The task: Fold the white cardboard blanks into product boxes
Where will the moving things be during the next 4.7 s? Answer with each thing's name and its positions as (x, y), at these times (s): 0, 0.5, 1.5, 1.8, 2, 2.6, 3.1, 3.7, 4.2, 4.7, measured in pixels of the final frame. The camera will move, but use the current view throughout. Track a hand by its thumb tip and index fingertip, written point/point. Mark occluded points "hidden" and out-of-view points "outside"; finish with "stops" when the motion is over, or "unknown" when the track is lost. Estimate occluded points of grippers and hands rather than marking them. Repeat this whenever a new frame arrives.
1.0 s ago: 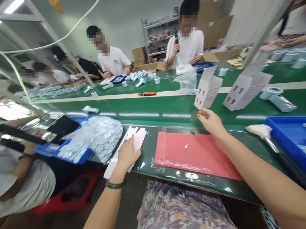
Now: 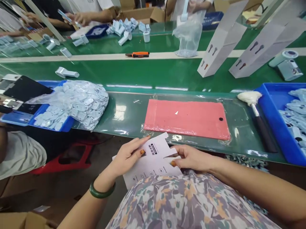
white cardboard product box: (151, 162) (149, 166) (150, 157) (159, 132) (159, 120) (149, 126) (153, 130) (161, 126) (178, 119) (189, 121)
left hand: (143, 150)/(150, 138) (147, 173)/(152, 143) unknown
right hand: (169, 168)/(163, 162) (166, 167)/(159, 162) (190, 171)/(140, 98) (189, 111)/(171, 83) (171, 114)/(172, 82) (171, 140)/(163, 128) (173, 133)/(175, 99) (178, 118)/(171, 116) (178, 139)/(202, 81) (187, 132)/(207, 96)

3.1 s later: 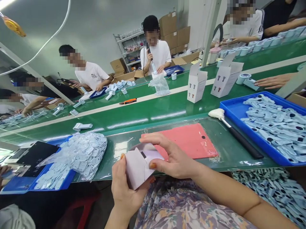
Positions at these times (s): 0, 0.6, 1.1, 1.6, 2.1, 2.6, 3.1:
white cardboard product box: (142, 165) (143, 163) (147, 154) (159, 150) (147, 148) (155, 116) (190, 80)
left hand: (149, 173)/(124, 158) (153, 167)/(143, 155) (144, 157)/(140, 149) (163, 149)/(159, 139) (137, 144)/(145, 126) (144, 129)/(145, 122) (164, 131)/(164, 128)
right hand: (148, 165)/(142, 142) (151, 152)/(145, 152) (157, 169)/(151, 130) (169, 160)/(161, 135) (164, 160)/(158, 132) (166, 138)/(166, 130) (186, 93)/(197, 83)

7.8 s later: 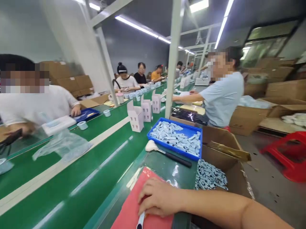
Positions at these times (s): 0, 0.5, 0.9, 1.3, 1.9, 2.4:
light blue handheld device body: hidden hidden hidden outside outside (104, 174)
light blue plastic cover strip: (141, 221) (134, 214) outside outside outside (94, 176)
right hand: (142, 216)/(138, 215) (132, 226)/(128, 215) outside outside outside (170, 143)/(165, 140)

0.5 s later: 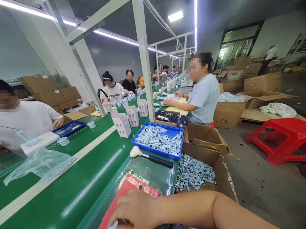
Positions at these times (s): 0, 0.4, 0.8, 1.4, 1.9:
light blue handheld device body: hidden hidden outside outside (75, 188)
light blue plastic cover strip: (113, 225) outside outside outside (75, 192)
right hand: outside/(107, 227) outside outside outside (153, 147)/(149, 145)

